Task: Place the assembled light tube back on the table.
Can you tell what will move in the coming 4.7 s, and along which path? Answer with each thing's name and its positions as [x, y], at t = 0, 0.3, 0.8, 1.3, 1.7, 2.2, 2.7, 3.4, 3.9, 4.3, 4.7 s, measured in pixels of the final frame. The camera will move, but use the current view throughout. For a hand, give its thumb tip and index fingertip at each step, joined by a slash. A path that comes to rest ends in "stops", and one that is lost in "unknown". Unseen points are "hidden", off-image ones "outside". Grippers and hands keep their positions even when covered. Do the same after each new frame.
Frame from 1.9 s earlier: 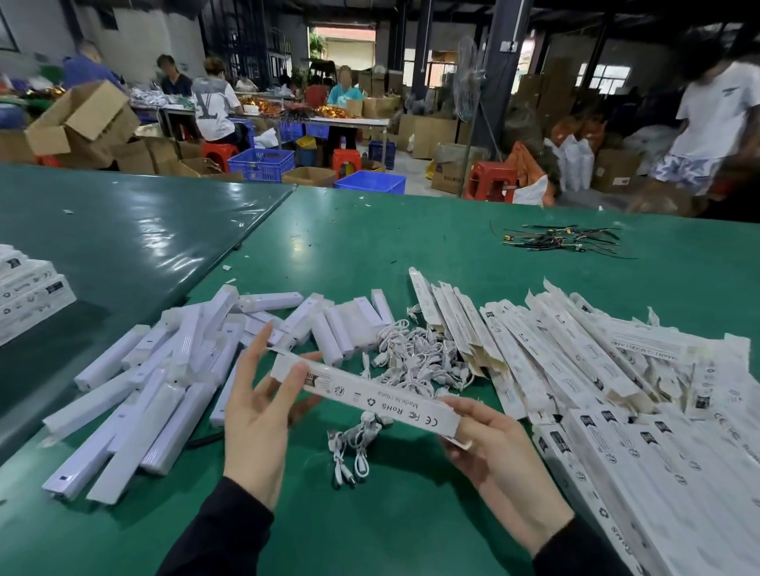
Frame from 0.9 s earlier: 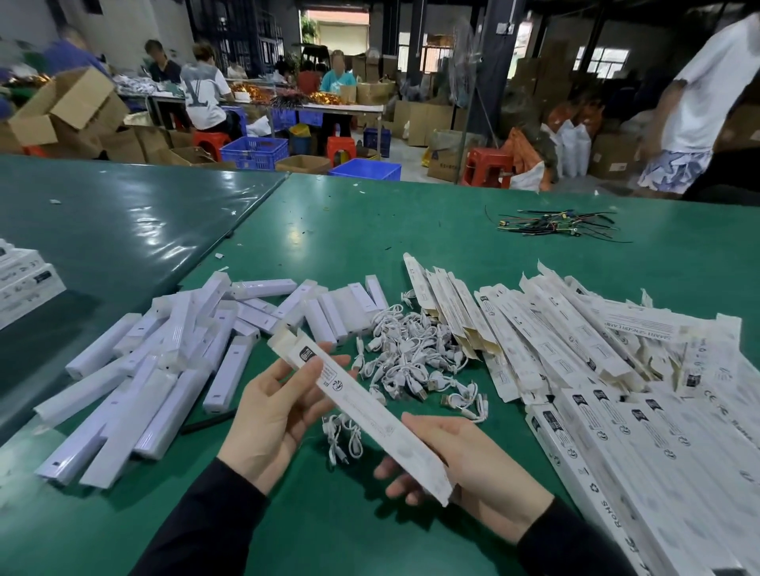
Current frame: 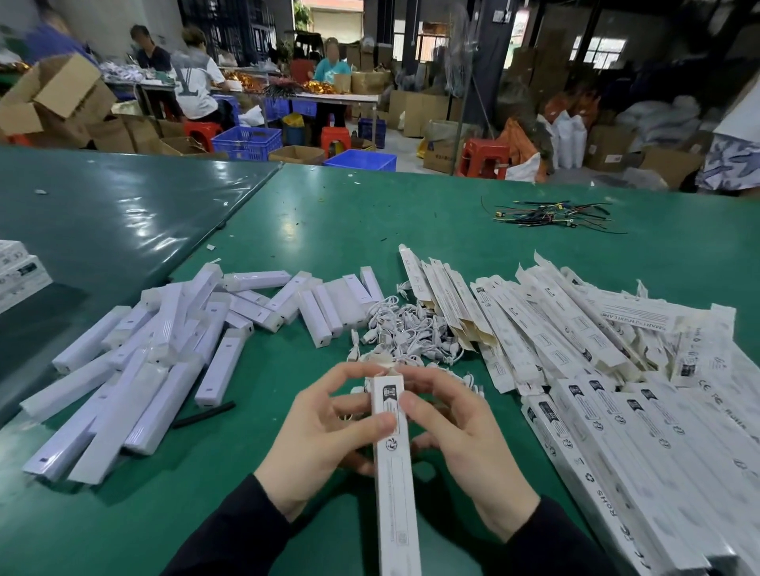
long white printed packaging box: [395, 477] [395, 480] [398, 500] [394, 501] [380, 492] [430, 484] [198, 320] [272, 368] [281, 377] [354, 443] [360, 457]
white light tube: [221, 366] [221, 366] [221, 366] [221, 366] [221, 366] [221, 366] hidden hidden [399, 319] [475, 356] [510, 360]
left hand: [398, 421]/[387, 376] [398, 429]/[397, 393] [411, 450]/[397, 418] [408, 450]/[382, 413] [397, 419]/[372, 389] [411, 428]/[419, 390] [235, 328]/[214, 316] [258, 327]/[308, 337] [269, 332]/[320, 335] [382, 456]/[395, 403] [387, 432]/[412, 429]
right hand: [400, 395]/[390, 376] [401, 401]/[394, 391] [408, 393]/[391, 413] [403, 400]/[390, 408] [389, 408]/[377, 398] [389, 395]/[366, 401] [246, 393]/[216, 345] [299, 393]/[272, 349] [400, 332]/[403, 299] [504, 361]/[497, 342] [520, 358]/[532, 332]

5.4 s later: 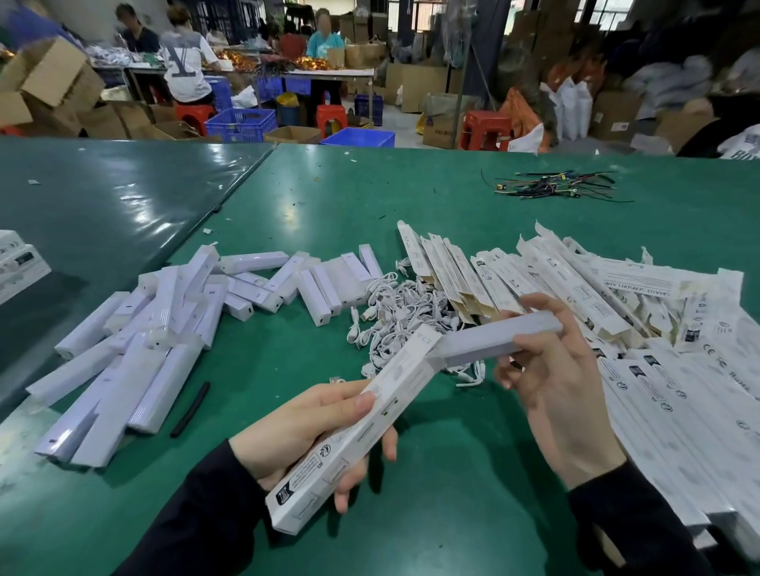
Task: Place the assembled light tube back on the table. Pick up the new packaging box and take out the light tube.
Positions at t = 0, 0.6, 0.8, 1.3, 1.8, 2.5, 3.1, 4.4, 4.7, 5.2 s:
long white printed packaging box: [357, 428] [362, 466] [358, 465] [358, 455] [351, 432] [331, 390] [342, 399] [331, 413] [330, 419] [347, 454]
white light tube: [499, 337] [499, 364] [503, 373] [482, 354] hidden hidden hidden hidden hidden hidden
coiled white charging cable: [371, 388] [371, 388] [371, 388] [371, 388] [376, 393] [382, 401] [395, 388] [389, 399] [417, 370] [433, 356]
left hand: [384, 399]/[413, 403] [390, 436]/[435, 436] [386, 428]/[434, 438] [387, 422]/[429, 438] [380, 390]/[407, 405] [325, 328]/[379, 351] [398, 410]/[381, 416] [384, 402]/[370, 394] [393, 386]/[382, 396] [402, 442]/[423, 452]
right hand: [513, 339]/[514, 305] [504, 337]/[477, 320] [502, 346]/[469, 330] [475, 340]/[472, 315] [444, 351]/[438, 327] [392, 415]/[389, 404] [420, 383]/[409, 382] [371, 418]/[380, 374] [414, 383]/[412, 361] [439, 370]/[422, 339]

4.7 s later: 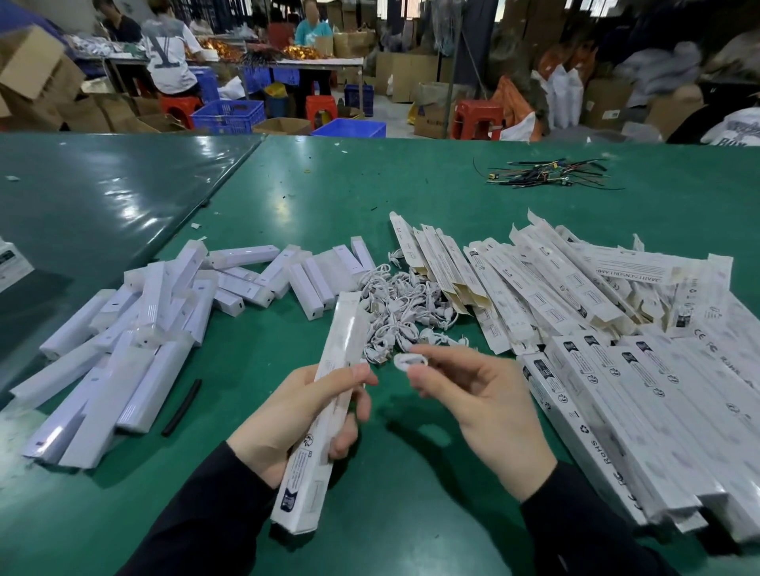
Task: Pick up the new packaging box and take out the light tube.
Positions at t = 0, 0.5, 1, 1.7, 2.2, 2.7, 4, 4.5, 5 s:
long white printed packaging box: [323, 413] [341, 448] [338, 468] [364, 447] [366, 467] [388, 473] [359, 468] [346, 471] [346, 472]
coiled white charging cable: [410, 361] [426, 347] hidden hidden hidden hidden hidden hidden hidden
left hand: [386, 378]/[376, 389] [396, 435]/[417, 444] [387, 450]/[426, 449] [402, 377]/[390, 342] [405, 393]/[410, 379] [417, 402]/[412, 380] [396, 391]/[397, 346] [394, 388]/[402, 340] [384, 457]/[404, 336]
right hand: [408, 375]/[405, 352] [432, 361]/[415, 330] [417, 383]/[413, 393] [401, 374]/[402, 347] [446, 341]/[415, 338] [417, 363]/[401, 353] [409, 372]/[380, 360] [398, 381]/[375, 364] [397, 379]/[371, 374]

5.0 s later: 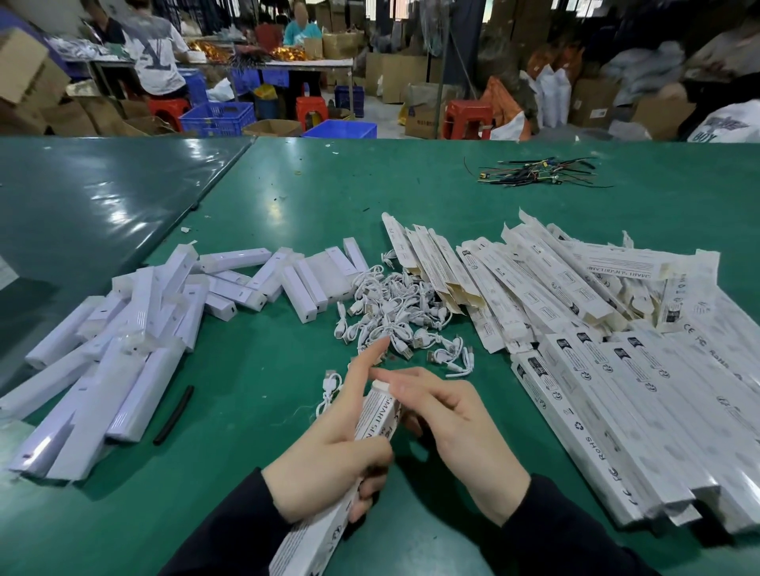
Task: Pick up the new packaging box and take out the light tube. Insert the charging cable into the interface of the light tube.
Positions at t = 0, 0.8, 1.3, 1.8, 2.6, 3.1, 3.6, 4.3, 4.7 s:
long white printed packaging box: [342, 477] [342, 477] [343, 472] [345, 476] [336, 487] [353, 494] hidden hidden [742, 326]
left hand: [380, 461]/[398, 339] [379, 460]/[398, 336] [382, 455]/[398, 337] [384, 456]/[399, 339] [386, 455]/[400, 336] [372, 396]/[398, 342] unknown
right hand: [391, 382]/[366, 377] [395, 383]/[365, 373] [399, 379]/[366, 367] [399, 375]/[365, 369] [383, 395]/[357, 384] [420, 424]/[422, 410] unknown

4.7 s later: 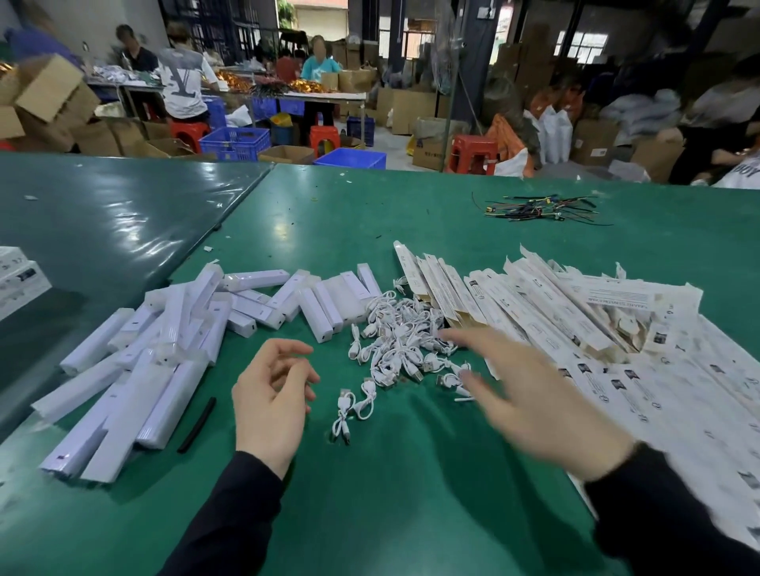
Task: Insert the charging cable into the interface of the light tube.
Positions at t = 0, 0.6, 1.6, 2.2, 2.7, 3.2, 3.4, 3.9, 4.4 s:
long white printed packaging box: [449, 292] [444, 264] [343, 384] [340, 394] [349, 390] [346, 394] [355, 389] [356, 422] [384, 458]
left hand: [298, 367]/[310, 357] [306, 364]/[313, 356] [329, 363]/[339, 351] [320, 357]/[335, 351] [332, 364]/[348, 340] [340, 353]/[344, 351] [321, 347]/[349, 349] [360, 370]/[334, 324] [395, 408]/[387, 367]
right hand: [453, 366]/[431, 319] [487, 314]/[484, 299] [365, 415]/[344, 406] [356, 407]/[326, 427] [361, 383]/[320, 442] [355, 401]/[321, 434] [363, 388]/[324, 427] [371, 387]/[361, 383] [393, 377]/[393, 366]

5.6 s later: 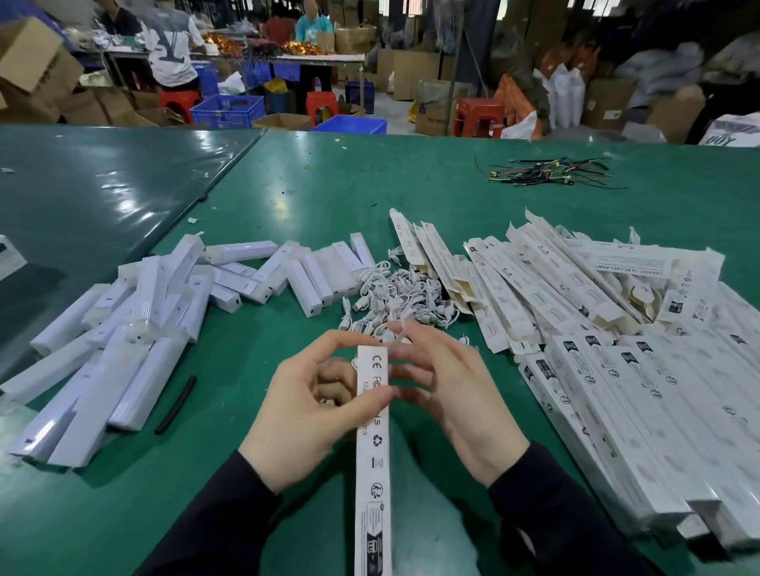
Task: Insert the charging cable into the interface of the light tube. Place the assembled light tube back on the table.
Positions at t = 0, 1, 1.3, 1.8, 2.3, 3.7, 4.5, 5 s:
long white printed packaging box: [373, 457] [354, 454] [356, 457] [362, 464] [362, 466] [327, 464] [269, 383] [332, 370]
white light tube: [303, 287] [303, 287] [303, 287] [303, 287] [303, 287] [303, 287] [297, 273] [324, 298]
left hand: [395, 396]/[384, 350] [389, 385]/[388, 334] [408, 424]/[391, 355] [412, 416]/[395, 366] [410, 419]/[384, 328] [375, 372]/[421, 413] [272, 300]/[302, 272] [302, 353]/[327, 287]
right hand: [397, 327]/[379, 327] [374, 354]/[375, 345] [369, 357]/[391, 342] [389, 345]/[371, 353] [383, 346]/[363, 351] [369, 364]/[353, 352] [302, 285]/[313, 257] [344, 333]/[355, 331]

